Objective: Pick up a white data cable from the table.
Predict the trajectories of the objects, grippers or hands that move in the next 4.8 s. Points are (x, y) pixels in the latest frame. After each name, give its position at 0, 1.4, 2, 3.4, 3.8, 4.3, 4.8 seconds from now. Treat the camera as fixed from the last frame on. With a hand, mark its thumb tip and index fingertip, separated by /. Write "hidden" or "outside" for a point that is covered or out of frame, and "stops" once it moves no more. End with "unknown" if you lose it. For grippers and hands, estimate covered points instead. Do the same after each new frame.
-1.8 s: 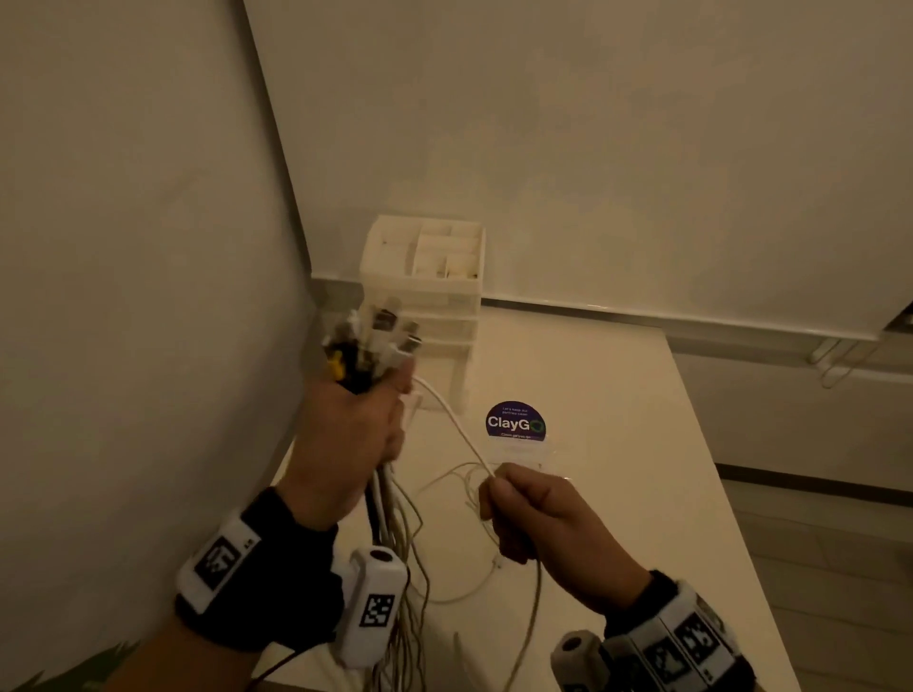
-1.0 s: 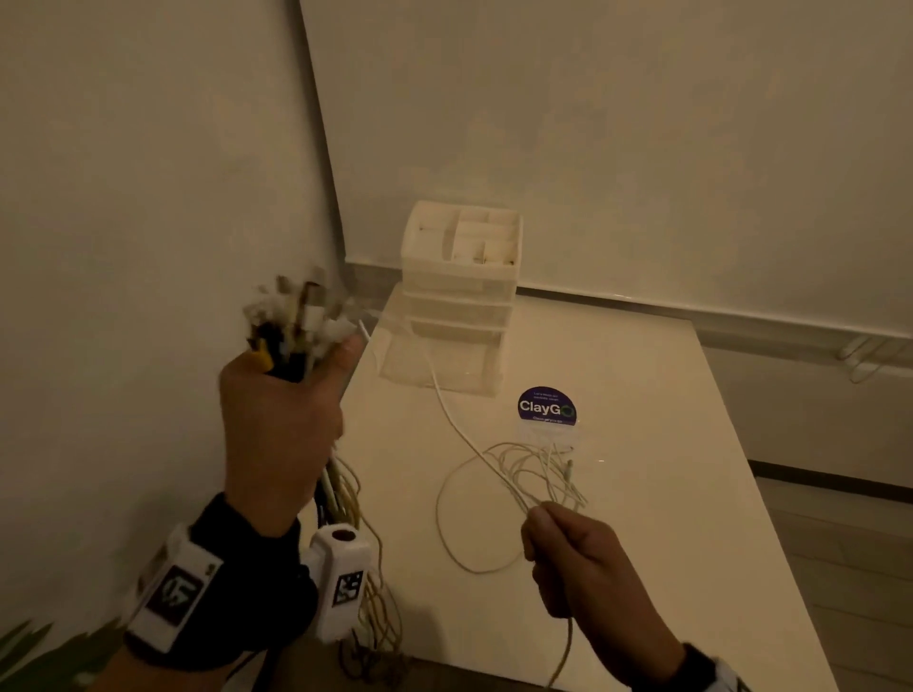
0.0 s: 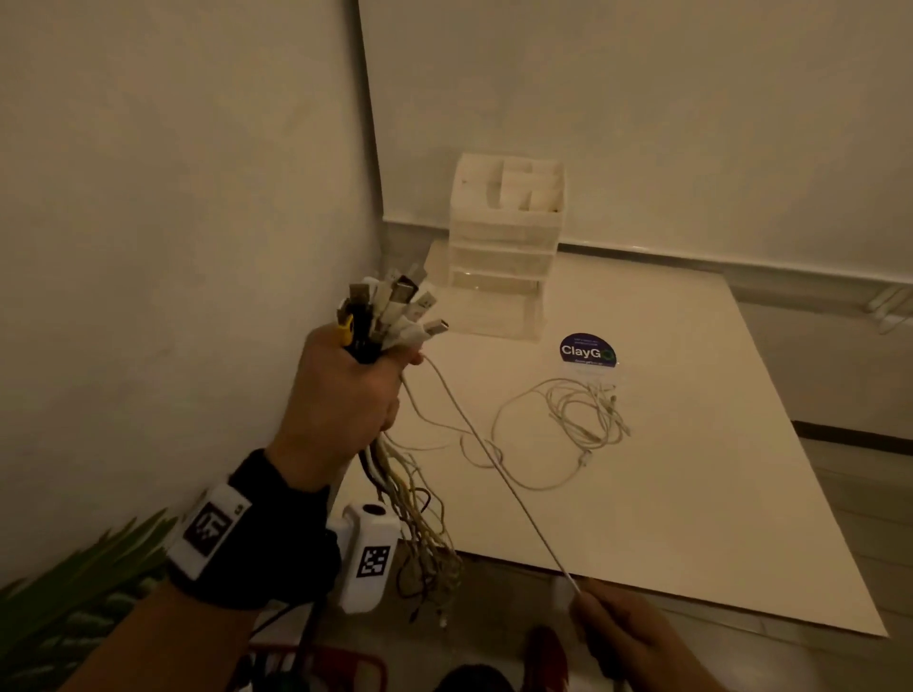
bundle of data cables: (374, 399) (465, 386) (548, 340) (549, 326) (580, 330) (481, 295) (607, 286)
white data cable: (542, 435) (549, 436) (692, 375) (633, 353) (655, 358) (598, 310) (680, 308)
left hand: (410, 331)/(415, 361) (483, 322)/(498, 325) (572, 282)/(578, 294) (603, 310)/(599, 307) (619, 294)/(609, 326) (492, 239)/(497, 257) (638, 283)/(654, 252)
right hand: (570, 594)/(569, 625) (572, 473)/(578, 475) (657, 333)/(639, 337) (617, 373)/(639, 400) (623, 318)/(631, 348) (623, 367)/(625, 380) (639, 318)/(635, 340)

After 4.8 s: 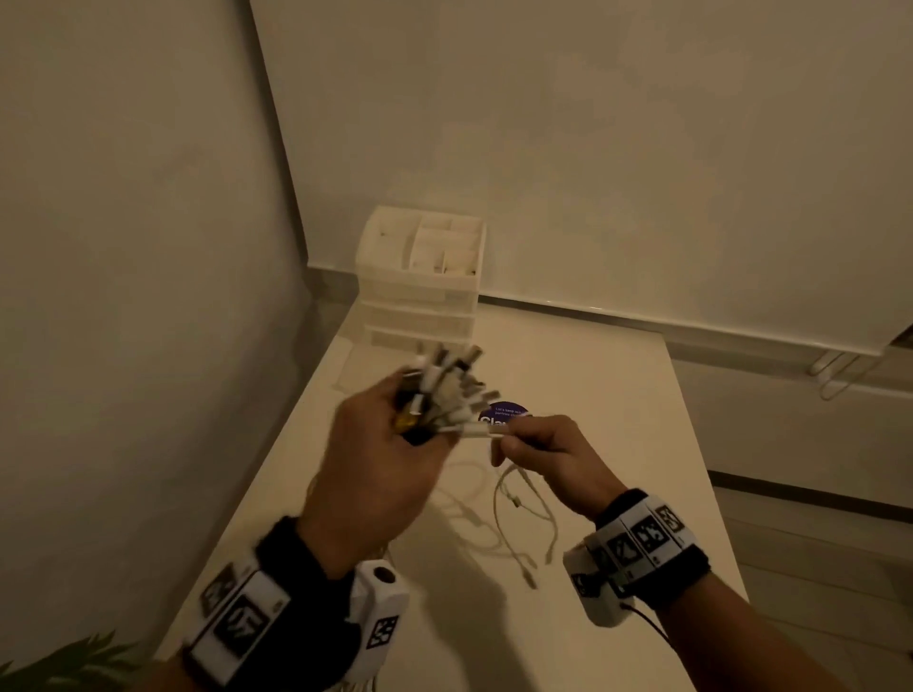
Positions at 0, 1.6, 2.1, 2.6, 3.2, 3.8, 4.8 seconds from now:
bundle of data cables: (421, 428) (259, 486) hidden hidden (147, 618) (106, 599) (315, 488)
white data cable: (506, 464) (444, 429) hidden hidden hidden hidden hidden
white data cable: (492, 521) (492, 521) (492, 521) (492, 521) (492, 521) (492, 521) (419, 523)
left hand: (469, 419)/(476, 391) (307, 417)/(298, 458) unknown
right hand: (502, 438)/(497, 464) (526, 456)/(525, 454) unknown

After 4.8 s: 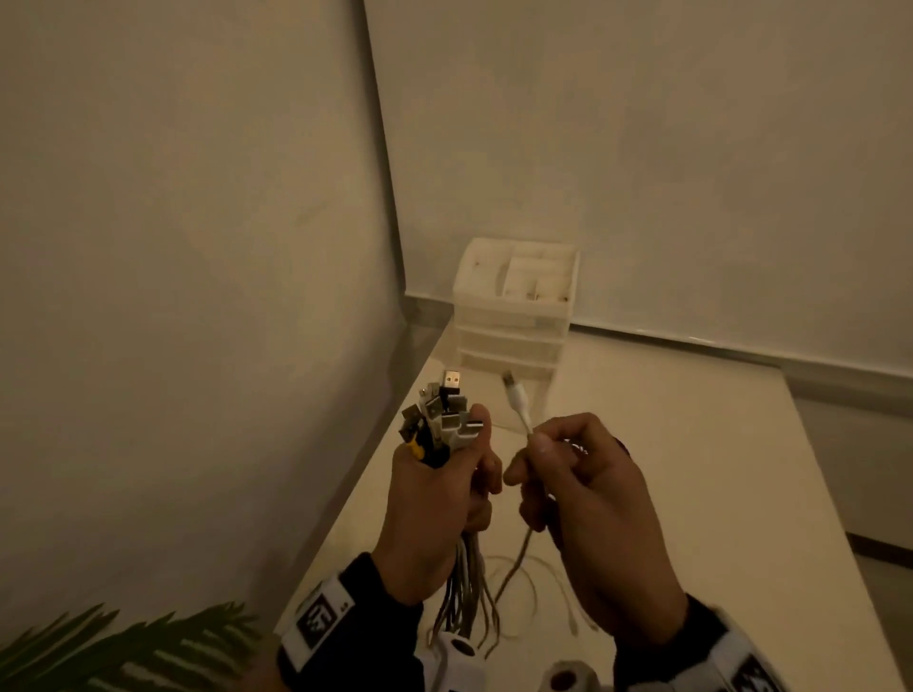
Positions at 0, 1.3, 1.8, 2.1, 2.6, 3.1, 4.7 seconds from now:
bundle of data cables: (449, 485) (433, 522) (440, 506) (364, 470) (499, 516) (369, 459) (473, 530)
white data cable: (528, 535) (506, 659) (561, 614) (577, 561) (605, 632) (565, 514) (537, 585)
left hand: (485, 416)/(500, 457) (499, 526)/(495, 546) (492, 469)/(482, 490) (398, 397)/(391, 426) (547, 504)/(546, 537) (405, 400)/(394, 432) (523, 514)/(514, 528)
right hand: (539, 437)/(527, 444) (514, 553)/(532, 620) (562, 527)/(553, 585) (597, 567)/(586, 612) (566, 500)/(553, 548) (592, 526)/(580, 567) (560, 519)/(534, 546)

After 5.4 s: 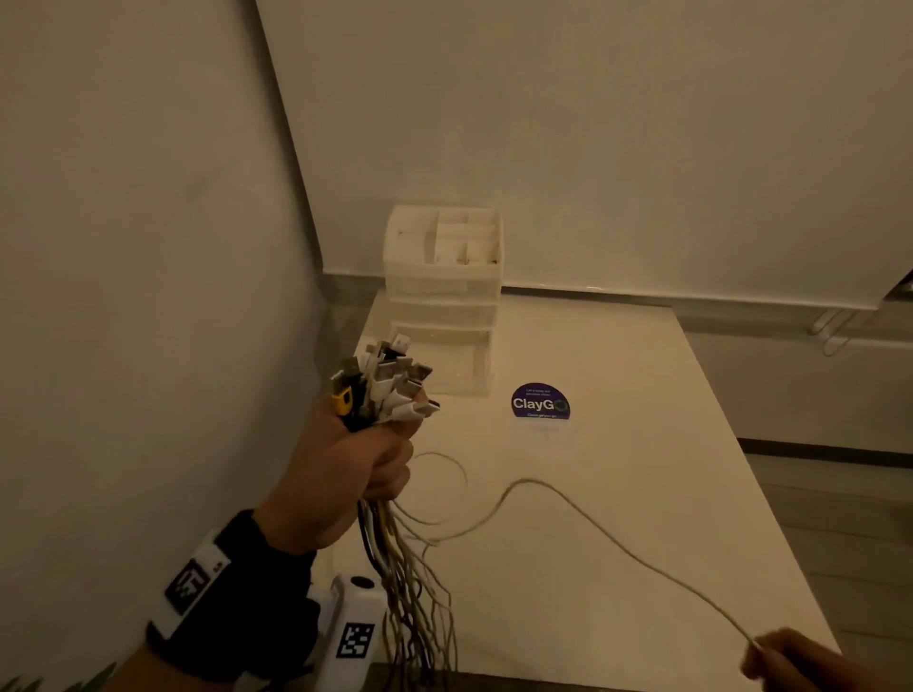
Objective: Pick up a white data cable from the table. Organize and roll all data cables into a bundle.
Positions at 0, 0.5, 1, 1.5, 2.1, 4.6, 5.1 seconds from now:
bundle of data cables: (378, 457) (386, 515) (323, 553) (341, 536) (242, 553) (468, 658) (467, 447)
white data cable: (571, 502) outside hidden hidden hidden hidden hidden
left hand: (422, 417)/(419, 425) (451, 474)/(429, 494) (374, 514)/(317, 548) (383, 481)/(319, 521) (299, 466)/(214, 499) (517, 592)/(540, 657) (449, 399)/(451, 444)

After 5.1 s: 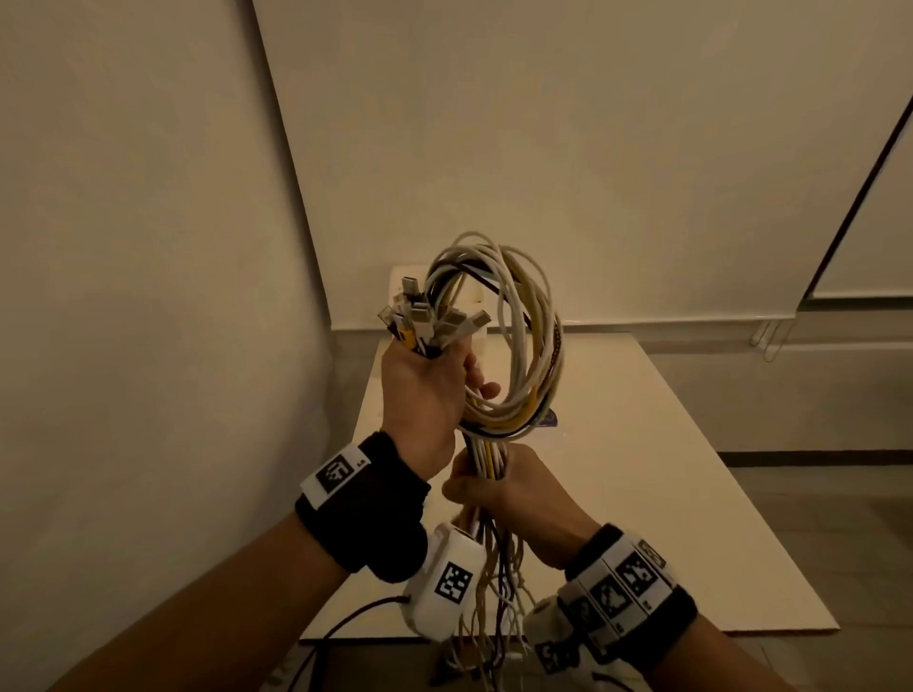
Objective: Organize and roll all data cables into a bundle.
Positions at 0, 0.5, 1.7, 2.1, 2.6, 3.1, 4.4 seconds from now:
bundle of data cables: (482, 357) (451, 342) (398, 376) (455, 426) (494, 439) (468, 434) (472, 469)
left hand: (469, 330)/(474, 348) (423, 312)/(423, 310) (384, 327)/(377, 331) (481, 390)/(501, 379) (498, 423)/(503, 377) (518, 396)/(500, 405) (480, 434)/(494, 405)
right hand: (445, 486)/(456, 485) (456, 502)/(482, 524) (511, 470)/(522, 460) (471, 380)/(502, 397) (505, 343)/(530, 367) (471, 391)/(464, 357) (491, 408)/(503, 392)

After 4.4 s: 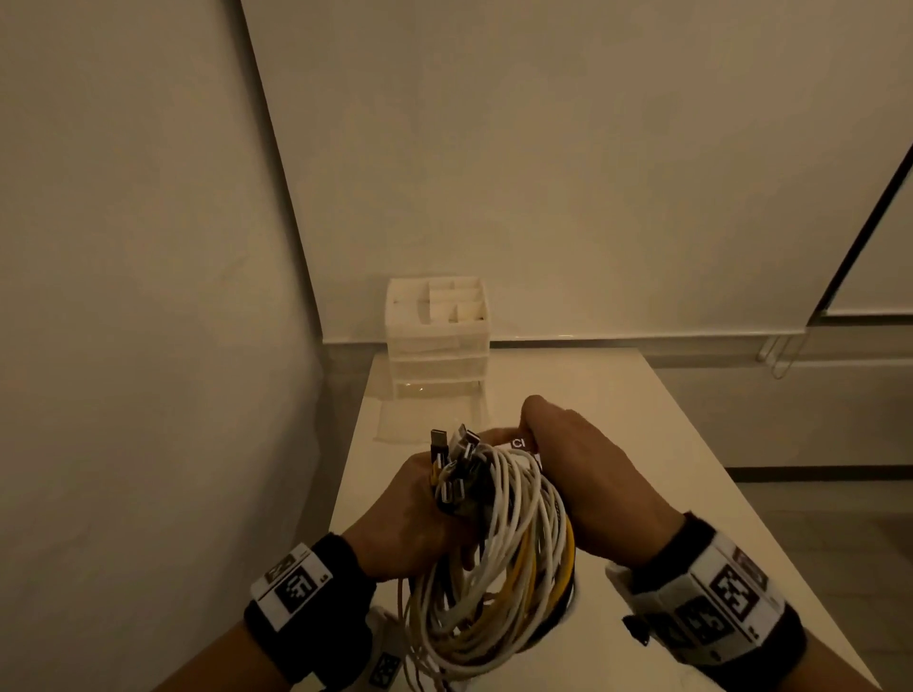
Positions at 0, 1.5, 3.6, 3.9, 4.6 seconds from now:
bundle of data cables: (492, 549) (453, 419) hidden hidden (470, 485)
left hand: (502, 506)/(518, 470) (449, 411)/(447, 403) unknown
right hand: (512, 467)/(528, 453) (447, 557)/(447, 540) unknown

